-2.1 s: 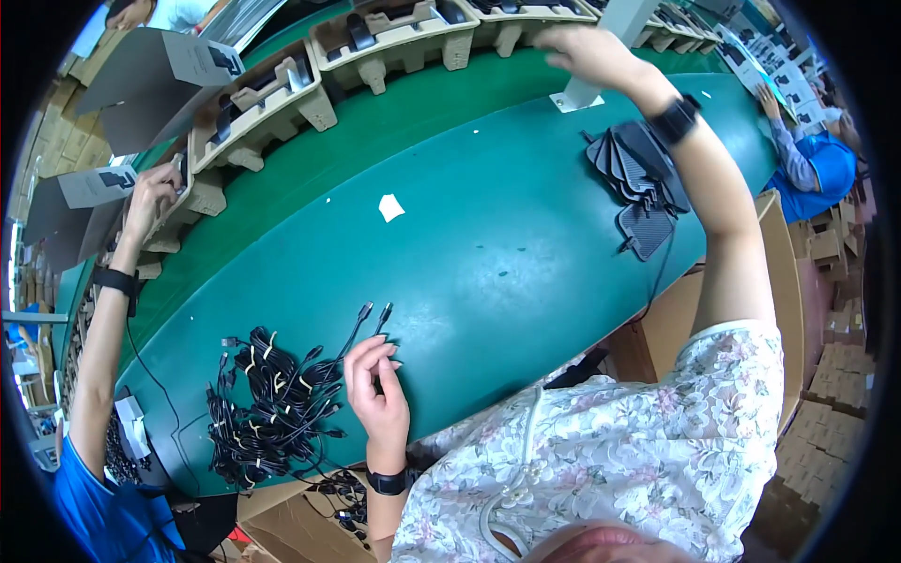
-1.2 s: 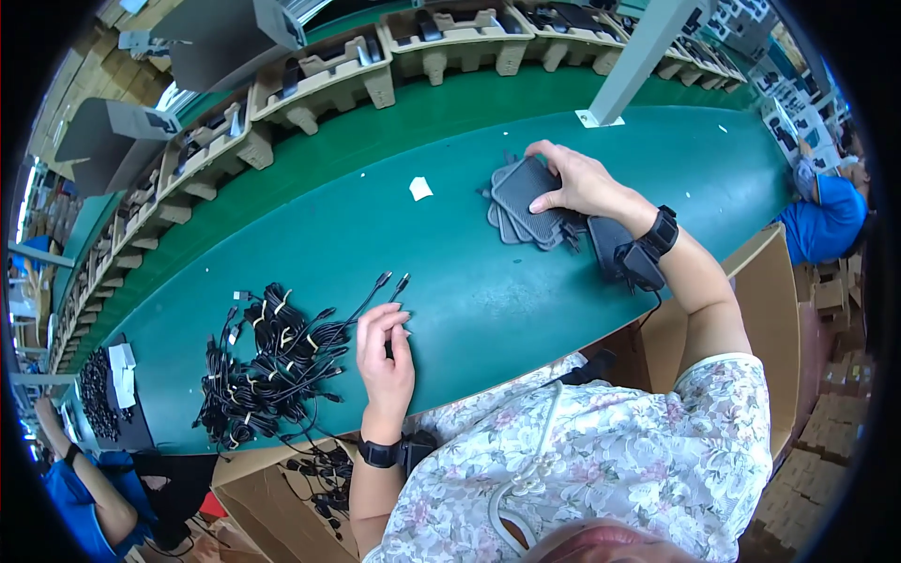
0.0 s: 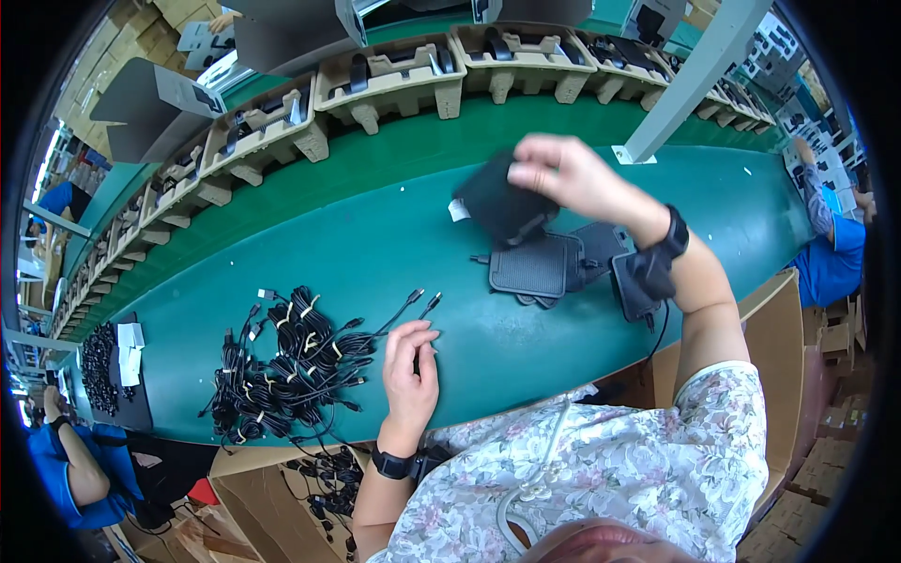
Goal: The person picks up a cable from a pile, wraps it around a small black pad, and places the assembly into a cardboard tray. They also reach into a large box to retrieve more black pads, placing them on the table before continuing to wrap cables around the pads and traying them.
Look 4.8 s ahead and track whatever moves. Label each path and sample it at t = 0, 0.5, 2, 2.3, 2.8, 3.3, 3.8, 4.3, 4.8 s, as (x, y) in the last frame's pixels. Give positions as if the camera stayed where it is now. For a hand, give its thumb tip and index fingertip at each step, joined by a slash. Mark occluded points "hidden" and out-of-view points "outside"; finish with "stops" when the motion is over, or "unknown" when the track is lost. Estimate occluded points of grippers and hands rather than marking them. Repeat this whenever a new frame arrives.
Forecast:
black square pad: (501, 194) (549, 43) (551, 35) (551, 35) (551, 35) (551, 35) (551, 35) (551, 35) hidden
black square pad: (515, 215) (496, 171) (496, 171) (496, 171) (496, 171) (469, 165) (454, 288) (427, 34) (459, 37)
open gray product box: (293, 31) (293, 31) (293, 31) outside (333, 3) stops
left hand: (423, 343)/(433, 336) (420, 347)/(428, 339) (395, 352)/(405, 346) (396, 358)/(406, 352) (392, 358)/(402, 350) (381, 355)/(390, 352) (388, 332)/(372, 308) (322, 344)/(303, 317) (187, 404)/(184, 396)
right hand: (517, 174)/(515, 166) (558, 25)/(567, 33) (383, 54)/(359, 45) outside (430, 55)/(424, 34) (478, 188)/(468, 145) (419, 290)/(399, 277) (425, 7)/outside (456, 20)/(452, 12)

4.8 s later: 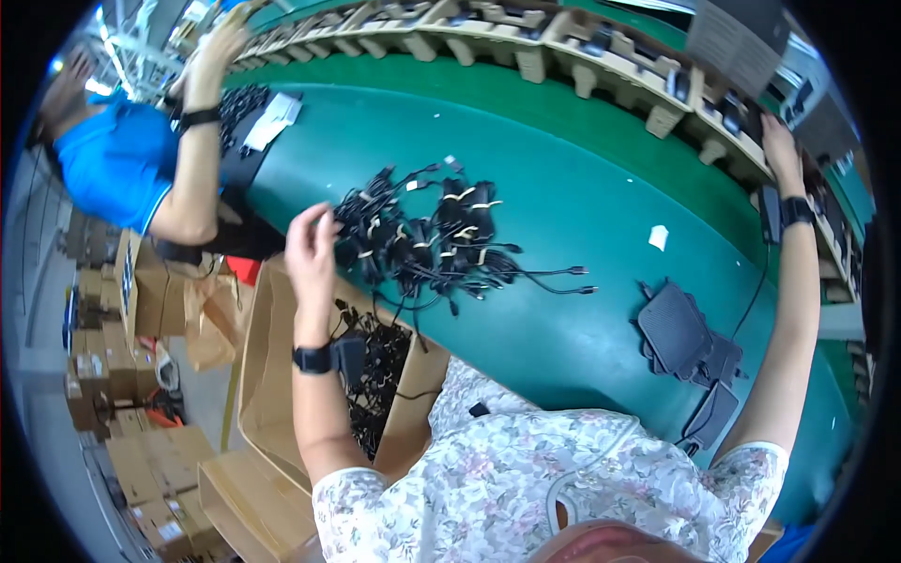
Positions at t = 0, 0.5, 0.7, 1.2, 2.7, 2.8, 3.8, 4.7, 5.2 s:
coiled black cable: (480, 205) (480, 205) (470, 200) (448, 199) (825, 149) (821, 152) (813, 161) hidden hidden
left hand: (325, 219)/(326, 209) (454, 226)/(430, 219) (458, 223)/(438, 212) (430, 219)/(419, 202) (563, 239)/(560, 194) (563, 238)/(560, 194) (550, 244)/(557, 207) (540, 231)/(552, 220) (548, 230)/(555, 218)
right hand: (764, 114)/(763, 103) (562, 176)/(571, 176) (480, 201)/(502, 197) (483, 201)/(488, 196) (821, 154)/(828, 154) (825, 158)/(833, 158) (798, 162)/(807, 168) (687, 18)/outside outside

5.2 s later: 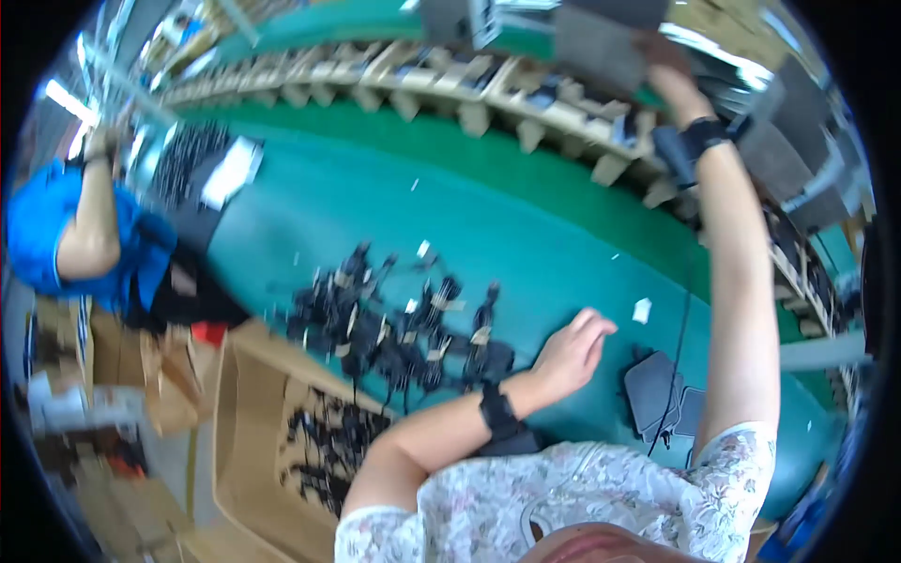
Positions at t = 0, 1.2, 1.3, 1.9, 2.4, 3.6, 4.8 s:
coiled black cable: hidden (634, 248) (628, 273) (650, 325) (626, 320) (805, 224) (778, 228)
left hand: (600, 339)/(611, 329) (603, 289)/(609, 277) (588, 281)/(595, 279) (607, 333)/(609, 310) (613, 312)/(636, 326) (595, 331)/(599, 326) unknown
right hand: (639, 42)/(636, 33) (646, 250)/(616, 241) (638, 278)/(620, 269) (661, 319)/(663, 308) (643, 298)/(640, 287) (807, 233)/(817, 223) (777, 226)/(781, 226)

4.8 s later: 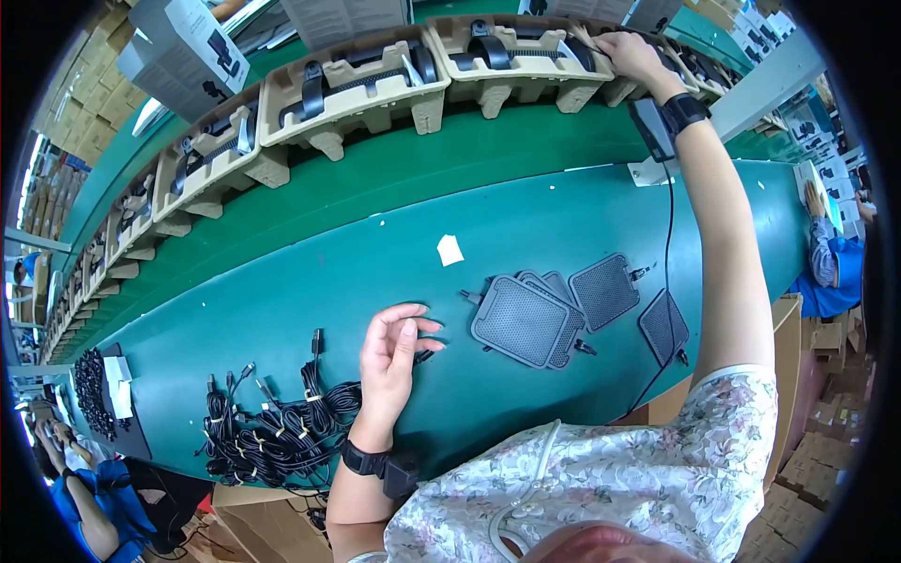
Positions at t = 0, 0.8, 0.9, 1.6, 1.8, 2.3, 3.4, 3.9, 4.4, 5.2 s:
black square pad: (520, 321) (520, 321) (520, 321) (500, 307) (494, 313) (479, 262) hidden hidden hidden (592, 28)
coiled black cable: (315, 398) (315, 398) (315, 398) (315, 398) (315, 398) (315, 398) (315, 398) (286, 339) (365, 327) (473, 135)
right hand: (599, 41)/(604, 38) (611, 39)/(617, 36) (608, 38)/(616, 33) (519, 354)/(497, 283) (515, 364)/(476, 307) (515, 250)/(503, 232) (298, 331)/(264, 345) (313, 336)/(287, 322) (370, 312)/(360, 287) (491, 159)/(494, 128)

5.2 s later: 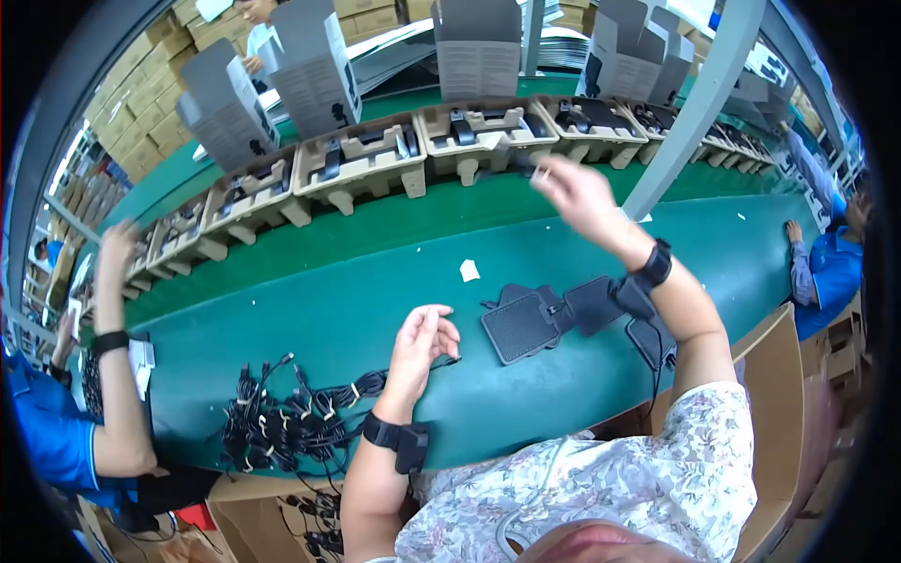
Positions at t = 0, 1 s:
right hand: (537, 181)/(538, 166) (556, 110)/(557, 106)

